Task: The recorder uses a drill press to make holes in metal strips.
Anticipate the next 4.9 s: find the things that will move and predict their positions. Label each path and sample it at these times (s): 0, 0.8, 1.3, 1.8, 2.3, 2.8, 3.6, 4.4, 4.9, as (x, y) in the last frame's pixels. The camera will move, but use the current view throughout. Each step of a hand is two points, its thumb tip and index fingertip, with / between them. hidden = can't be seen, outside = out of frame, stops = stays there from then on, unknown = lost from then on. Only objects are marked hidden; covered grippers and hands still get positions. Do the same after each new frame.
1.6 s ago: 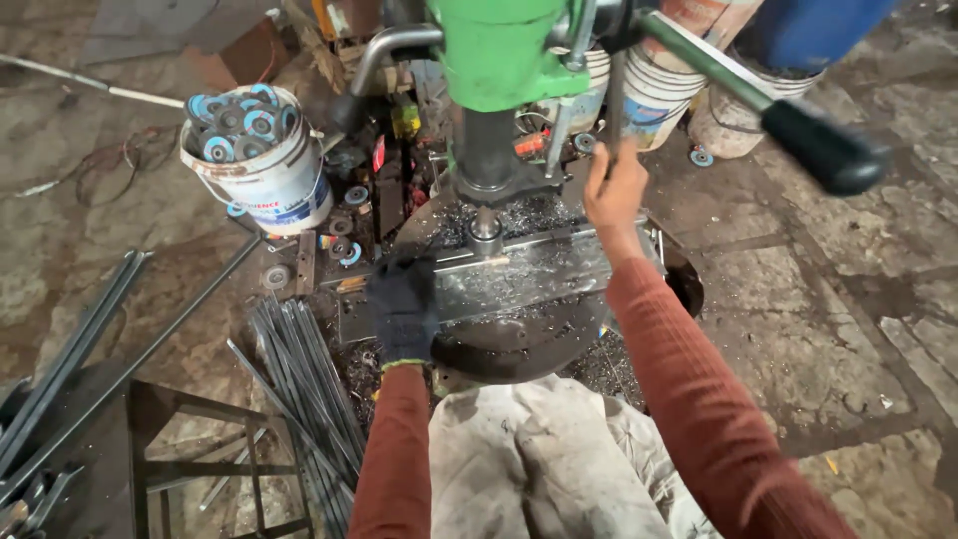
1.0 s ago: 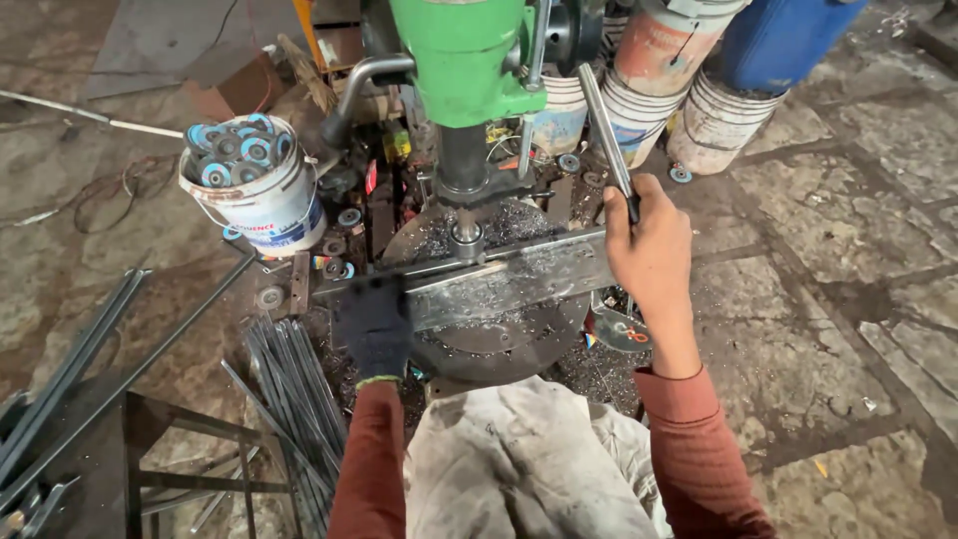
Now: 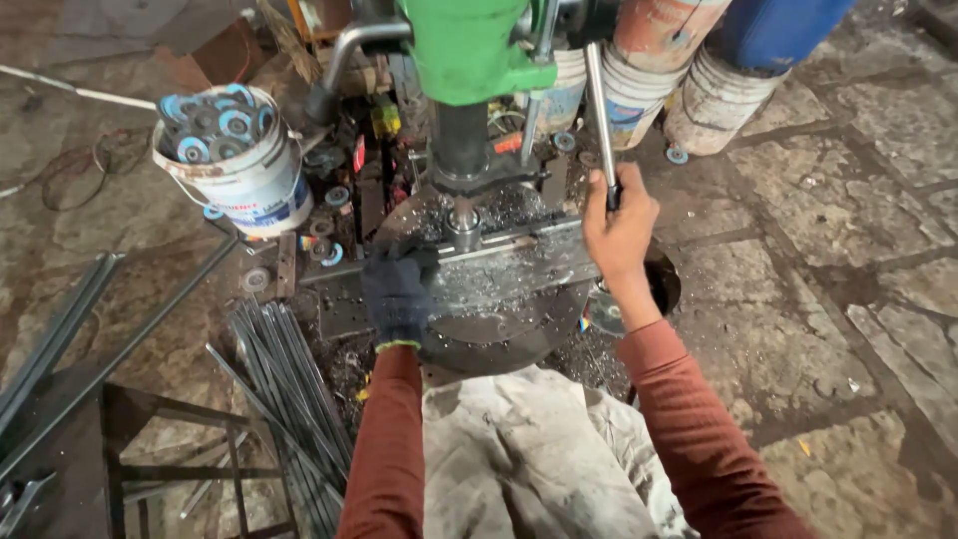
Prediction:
drill press feed handle: (602, 123) (616, 116) (611, 120) (592, 104) (588, 99) (628, 125) (642, 120) (680, 189) (643, 159)
short metal strip: (457, 256) (459, 255) (462, 255) (466, 255) (465, 252) (465, 260) (426, 278) (415, 281) (418, 281)
left hand: (435, 268)/(433, 254) (445, 268)/(439, 252) (445, 267)/(436, 256) (449, 264)/(440, 255) (443, 266)/(436, 255) (455, 281)/(440, 270) (395, 271)/(387, 274) (392, 472)/(393, 462) (412, 326)/(394, 293)
right hand: (597, 172)/(604, 186) (617, 171)/(629, 182) (610, 175)/(622, 185) (585, 153)/(589, 158) (574, 144)/(581, 145) (631, 178)/(646, 182) (643, 176)/(655, 181) (663, 192)/(682, 177) (637, 178)/(646, 176)

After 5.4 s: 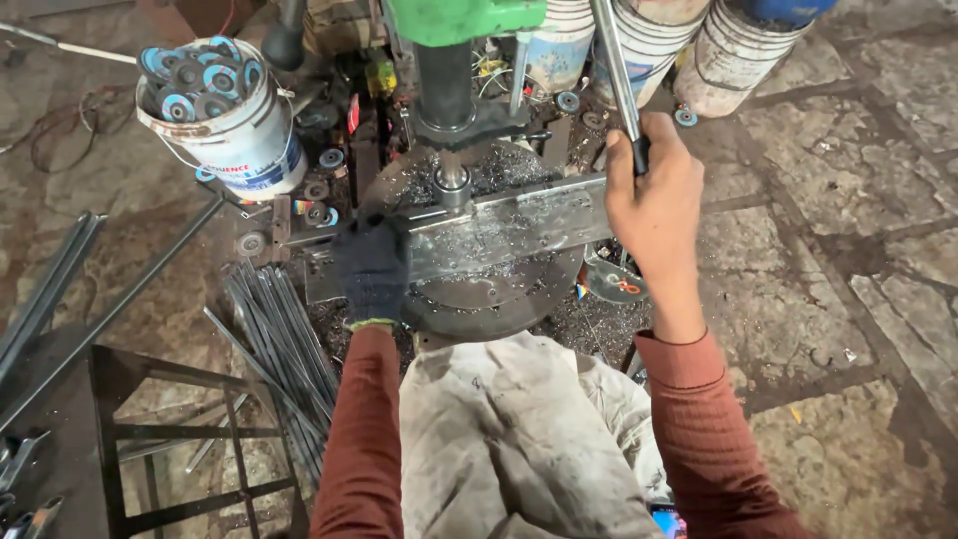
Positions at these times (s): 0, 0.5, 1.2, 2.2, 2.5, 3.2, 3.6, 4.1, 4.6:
drill press feed handle: (618, 78) (586, 63) (627, 61) (595, 59) (621, 68) (630, 59) (633, 60) (631, 63) (626, 66)
short metal strip: (389, 231) (399, 228) (420, 236) (447, 222) (449, 220) (263, 295) (392, 227) (402, 225) (412, 228)
left hand: (404, 231)/(394, 221) (400, 231)/(402, 216) (397, 233)/(386, 222) (430, 229)/(424, 219) (438, 226)/(427, 203) (258, 322)/(247, 311) (411, 241)/(412, 227) (423, 232)/(416, 221) (412, 219)/(411, 212)
right hand: (617, 133)/(630, 141) (578, 118)/(585, 123) (627, 126)/(637, 130) (581, 113)/(588, 116) (623, 128)/(629, 134) (631, 120)/(640, 122) (636, 123)/(647, 120) (631, 128)/(641, 128) (628, 132)/(641, 133)

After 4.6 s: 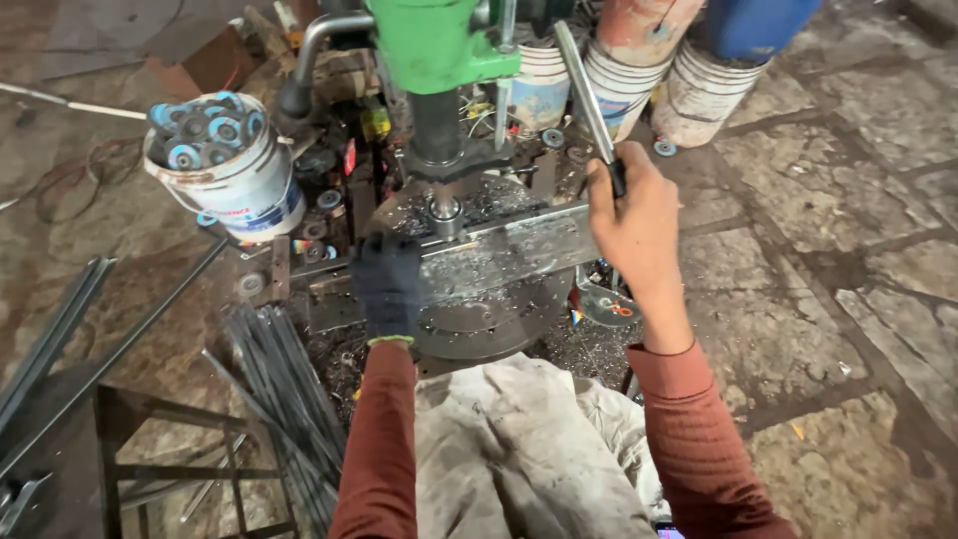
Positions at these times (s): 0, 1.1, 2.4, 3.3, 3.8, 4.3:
drill press feed handle: (590, 105) (585, 103) (597, 104) (593, 113) (578, 113) (567, 99)
left hand: (406, 250)/(405, 244) (414, 262)/(407, 258) (422, 270)/(416, 263) (429, 263)/(428, 250) (427, 262)/(426, 249) (424, 262)/(425, 258)
right hand: (596, 162)/(609, 163) (588, 162)/(594, 163) (603, 162)/(614, 161) (596, 168)/(608, 172) (573, 163)/(581, 166) (554, 134)/(562, 134)

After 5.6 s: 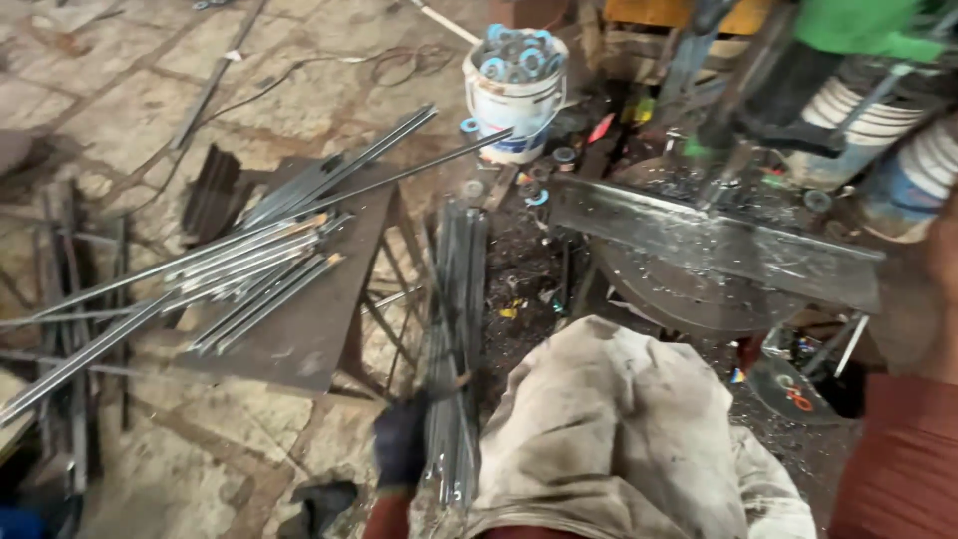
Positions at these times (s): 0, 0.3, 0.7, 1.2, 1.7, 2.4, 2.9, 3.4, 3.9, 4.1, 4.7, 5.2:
drill press feed handle: hidden hidden hidden outside outside (923, 139) (916, 136) (957, 145) outside outside outside outside
short metal strip: (280, 304) (280, 304) (285, 303) (472, 257) (608, 218) (624, 205) (634, 218) (634, 216) (644, 225) (655, 235) (665, 233) (674, 231)
left hand: (421, 417)/(432, 394) (324, 518)/(315, 492) (308, 307)/(276, 292) (445, 291)/(447, 266) (611, 222)/(614, 213) (624, 213)/(624, 203) (628, 219)/(626, 211) (632, 220)/(637, 206) (631, 226)/(631, 209) (641, 235)/(648, 225) (653, 242)/(659, 229) (668, 242)/(675, 227)

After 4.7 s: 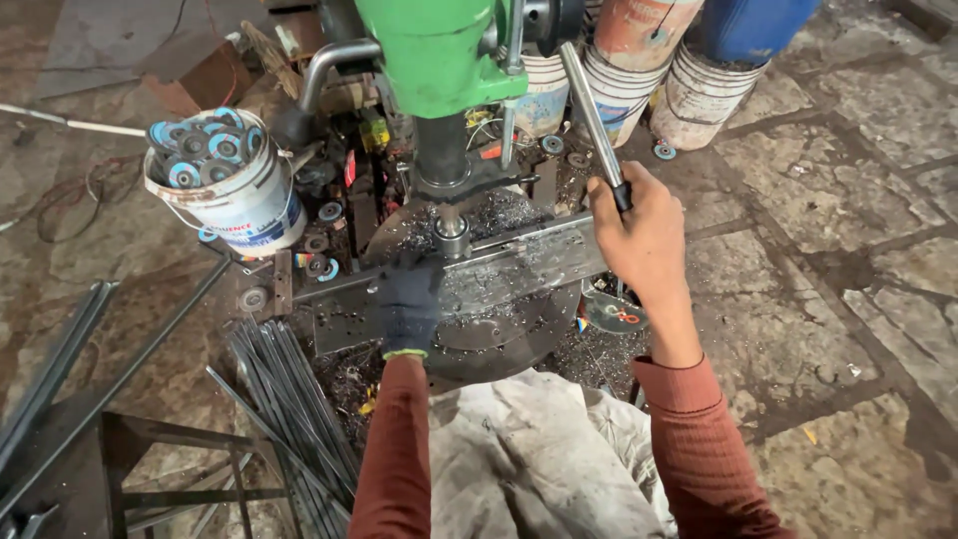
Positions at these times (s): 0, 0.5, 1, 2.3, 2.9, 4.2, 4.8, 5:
drill press feed handle: (594, 124) (593, 122) (591, 127) (568, 111) (582, 128) (600, 126) stops
short metal strip: (442, 268) (444, 271) (457, 266) (454, 268) (443, 265) (418, 290) (397, 282) (406, 293)
left hand: (437, 283)/(435, 266) (445, 284)/(443, 266) (428, 277)/(418, 263) (424, 285)/(413, 265) (436, 282)/(424, 269) (390, 298)/(388, 294) (402, 292)/(392, 268) (400, 295)/(394, 279)
right hand: (595, 183)/(610, 196) (593, 184)/(609, 196) (591, 188)/(610, 205) (560, 154)/(574, 174) (580, 184)/(592, 195) (603, 186)/(615, 174) (599, 186)/(615, 192) (599, 185)/(615, 192)

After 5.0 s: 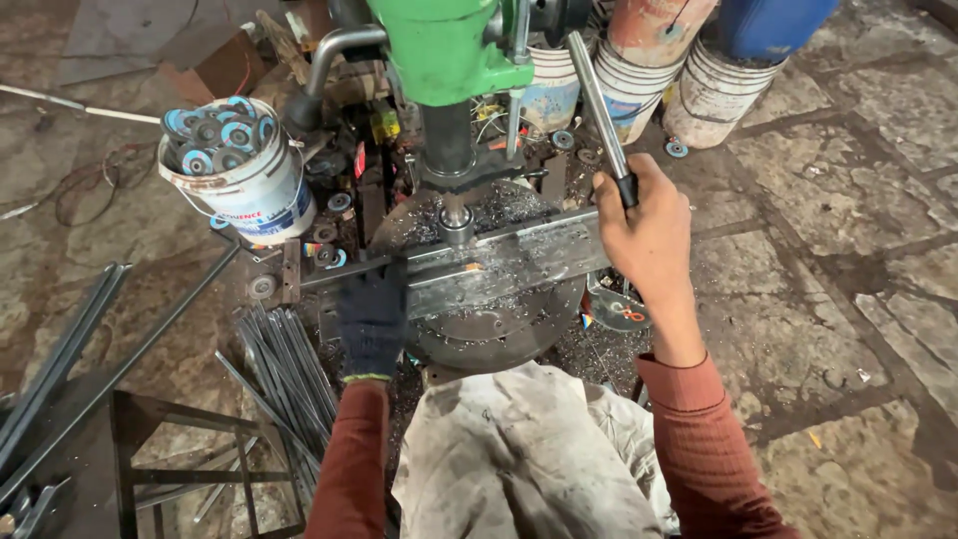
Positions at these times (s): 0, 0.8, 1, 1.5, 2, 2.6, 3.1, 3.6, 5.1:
drill press feed handle: (602, 117) (601, 120) (599, 117) (585, 123) (579, 131) (600, 126) (594, 127) (578, 117) (608, 121)
short metal strip: (407, 283) (403, 280) (405, 267) (402, 266) (405, 277) (443, 262) (453, 262) (456, 265) (360, 289)
left hand: (401, 285)/(395, 269) (404, 283)/(403, 270) (412, 271)/(407, 268) (413, 272)/(404, 268) (406, 275)/(398, 264) (439, 267)/(419, 261) (441, 271)/(436, 259) (441, 273)/(434, 264) (383, 317)/(383, 305)
right hand: (601, 177)/(617, 185) (599, 179)/(619, 186) (597, 179)/(618, 189) (579, 175)/(594, 192) (577, 175)/(589, 185) (602, 180)/(618, 185) (594, 180)/(608, 196) (570, 160)/(579, 169) (610, 180)/(623, 178)

